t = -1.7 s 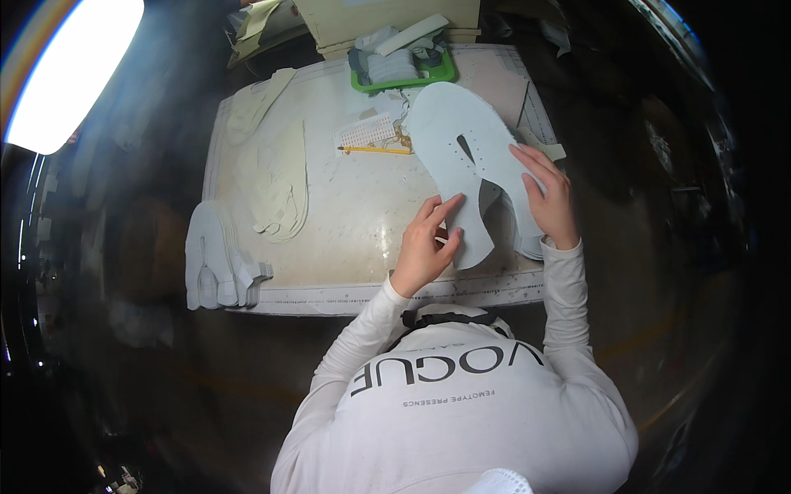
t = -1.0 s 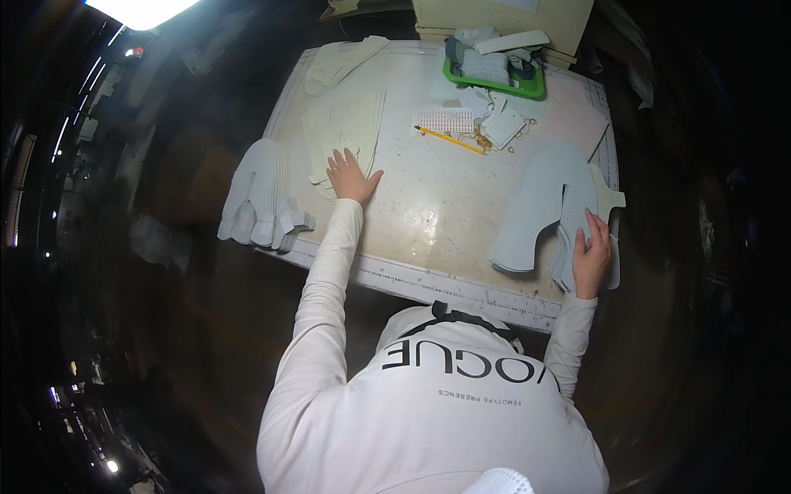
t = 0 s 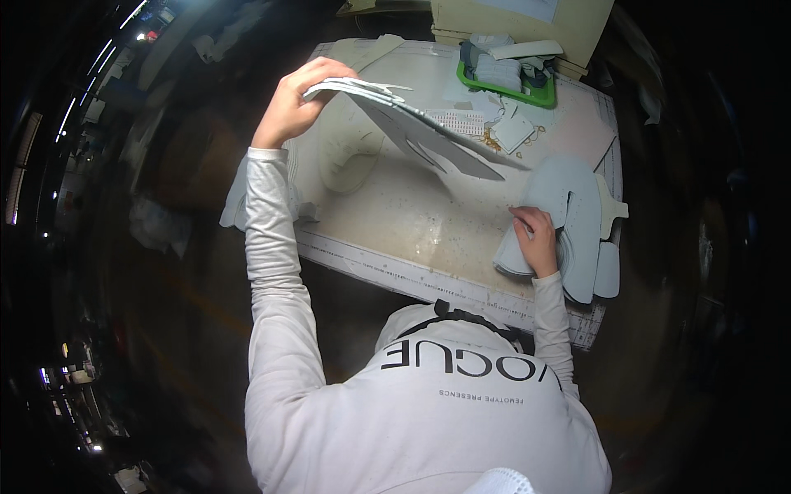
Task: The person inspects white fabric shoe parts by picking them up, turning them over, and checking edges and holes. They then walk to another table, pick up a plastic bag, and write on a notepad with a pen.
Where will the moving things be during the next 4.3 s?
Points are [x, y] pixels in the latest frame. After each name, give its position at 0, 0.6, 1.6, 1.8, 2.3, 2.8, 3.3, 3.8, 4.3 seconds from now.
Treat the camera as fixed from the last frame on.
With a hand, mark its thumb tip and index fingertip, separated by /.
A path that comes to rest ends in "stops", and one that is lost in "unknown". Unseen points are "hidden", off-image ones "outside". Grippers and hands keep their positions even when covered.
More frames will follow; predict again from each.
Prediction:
cream shoe upper with eyelets: [402, 123] [418, 235] [444, 216] stops
T-shaped perforated cream piece: hidden [415, 194] [475, 163] [446, 205] [455, 212] [612, 190] [605, 199] [611, 206] [611, 206]
T-shaped perforated cream piece: hidden [407, 214] [431, 212] hidden hidden hidden hidden hidden hidden
rounded shoe tongue piece: hidden hidden hidden hidden hidden [417, 202] [417, 202] [404, 222] [549, 214]
left hand: [332, 95]/[352, 82] [390, 197]/[383, 192] [431, 211]/[430, 202] [439, 220]/[439, 202] [450, 223]/[450, 203] [389, 204]/[378, 190] [404, 207]/[386, 192] [386, 215]/[393, 208] [397, 207]/[389, 196]
right hand: [518, 222]/[515, 211] [452, 196]/[447, 186] [494, 191]/[485, 183] [478, 225]/[470, 210] [491, 214]/[488, 202] [629, 192]/[631, 186] [612, 195]/[622, 185] [422, 229]/[425, 224] [553, 227]/[556, 211]

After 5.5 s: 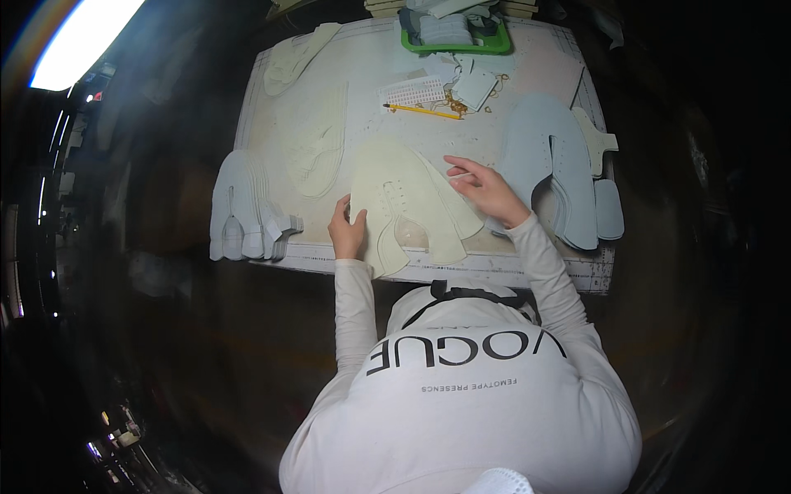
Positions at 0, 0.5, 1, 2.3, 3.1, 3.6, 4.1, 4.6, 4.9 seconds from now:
cream shoe upper with eyelets: [395, 198] [366, 218] [361, 213] [408, 244] [415, 242] [406, 255] [372, 268] [376, 285] [375, 275]
left hand: [364, 214]/[350, 199] [362, 220]/[358, 198] [361, 215]/[356, 189] [387, 173]/[421, 182] [381, 183]/[415, 193] [397, 153]/[391, 174] [352, 124]/[356, 148] [326, 120]/[331, 140] [312, 116]/[317, 136]
right hand: [457, 186]/[451, 161] [413, 225]/[406, 193] [424, 211]/[415, 190] [438, 167]/[418, 191] [441, 174]/[422, 211] [404, 180]/[412, 169] [403, 205]/[403, 188] [433, 254]/[437, 247] [454, 280]/[466, 278]

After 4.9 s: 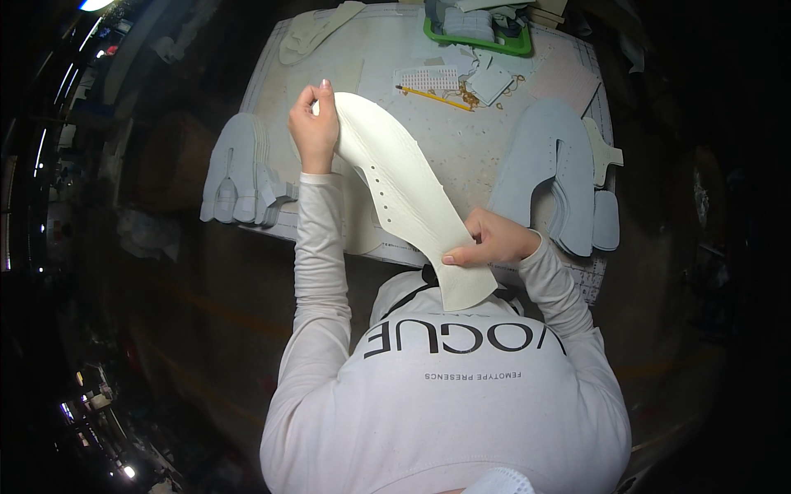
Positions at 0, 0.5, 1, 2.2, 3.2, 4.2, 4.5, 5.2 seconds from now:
cream shoe upper with eyelets: [398, 183] [402, 184] [417, 176] [442, 152] [430, 142] [461, 147] [457, 154] [421, 198]
left hand: [326, 83]/[328, 104] [335, 96]/[336, 115] [414, 155]/[422, 143] [441, 225]/[445, 223] [379, 190]/[369, 161] [434, 250]/[439, 237] [435, 264]/[445, 235] [365, 151]/[404, 158]
right hand: [448, 263]/[459, 264] [486, 291]/[482, 299] [451, 149]/[446, 134] [454, 48]/[463, 59] [426, 82]/[420, 97] [482, 39]/[480, 48] [459, 53]/[451, 67] [446, 146]/[424, 166]

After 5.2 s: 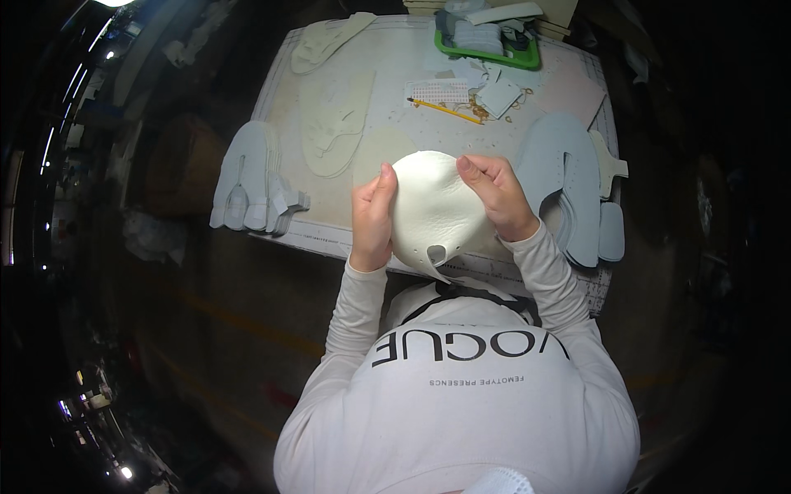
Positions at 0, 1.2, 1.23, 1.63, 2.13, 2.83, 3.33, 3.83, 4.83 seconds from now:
cream shoe upper with eyelets: [435, 210] [401, 194] [398, 193] [409, 195] [415, 204] [395, 197] [392, 198] [390, 194] [403, 188]
left hand: [382, 163]/[418, 170] [353, 180]/[391, 171] [349, 179]/[388, 169] [377, 180]/[407, 170] [383, 188]/[410, 179] [401, 191]/[419, 188] [404, 193]/[424, 192] [403, 194]/[421, 192] [377, 167]/[394, 175]
right hand: [460, 160]/[439, 179] [470, 151]/[462, 147] [469, 163]/[458, 160] [451, 200]/[439, 202] [461, 205]/[465, 224] [458, 189]/[449, 202] [455, 180]/[453, 197] [448, 189]/[450, 206] [451, 197]/[461, 206]

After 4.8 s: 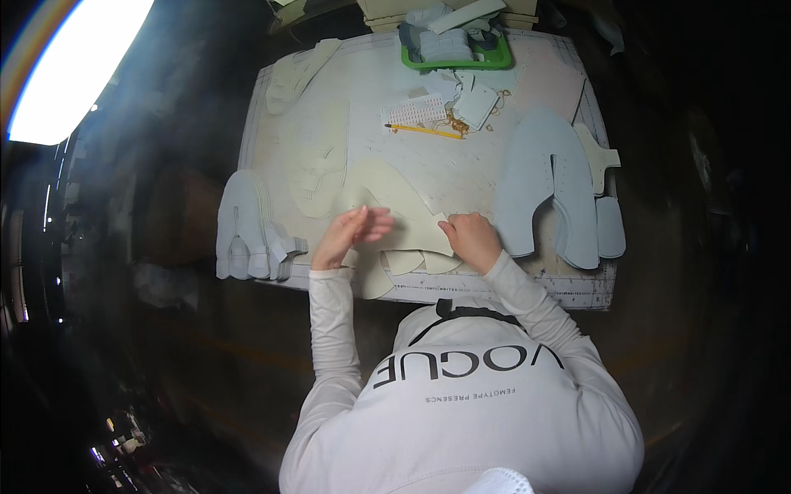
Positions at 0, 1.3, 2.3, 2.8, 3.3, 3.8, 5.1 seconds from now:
cream shoe upper with eyelets: [395, 216] [419, 223] [419, 223] [419, 223] [381, 217] [384, 216] [377, 221]
white sheet of red stickers: [414, 112] [414, 109] [441, 121] stops
left hand: [364, 205]/[383, 209] [416, 118]/[416, 111] [398, 116]/[383, 105] [432, 254]/[440, 267] [403, 224]/[416, 215] [409, 222]/[421, 214] [402, 235]/[397, 227]
right hand: [443, 221]/[454, 227] [419, 111]/[419, 105] [417, 120]/[422, 115] [432, 215]/[419, 188] [437, 200]/[438, 194] [437, 206]/[438, 202] [595, 228]/[614, 219]

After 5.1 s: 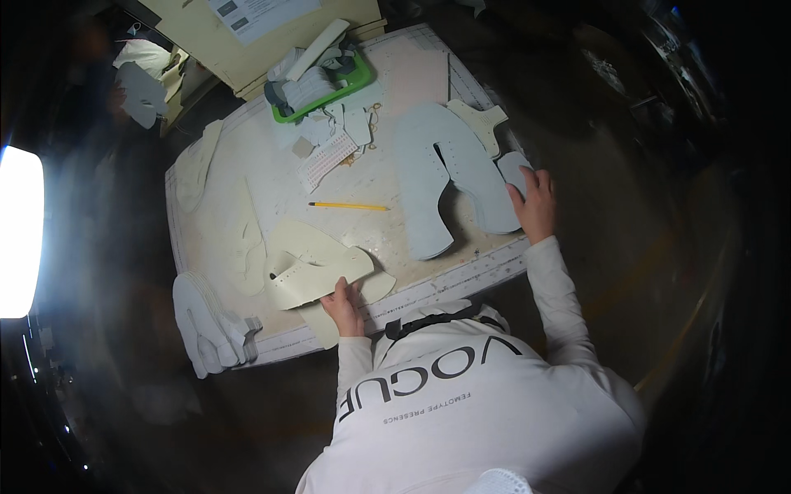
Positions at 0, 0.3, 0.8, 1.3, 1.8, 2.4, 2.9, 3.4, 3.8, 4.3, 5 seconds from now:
cream shoe upper with eyelets: [311, 274] [310, 273] [285, 290] [270, 294] [253, 308] [228, 363] [234, 342] [323, 266] [322, 260] [264, 269] [202, 119]
left hand: [336, 278]/[329, 273] [268, 301]/[276, 289] [249, 301]/[257, 290] [230, 311]/[237, 293] [210, 333]/[216, 311] [198, 388]/[195, 372] [206, 367]/[197, 350] [284, 253]/[277, 242] [302, 244]/[289, 224] [227, 256]/[230, 240] [197, 138]/[197, 139]
right hand: [510, 187]/[524, 169] [510, 179]/[522, 166] [522, 175]/[524, 160] [523, 170]/[520, 155] [474, 135]/[477, 121] [487, 114]/[480, 102] [310, 237]/[297, 225] [333, 244]/[332, 235] [345, 245]/[337, 229] [356, 234]/[346, 229] [356, 244]/[345, 239]

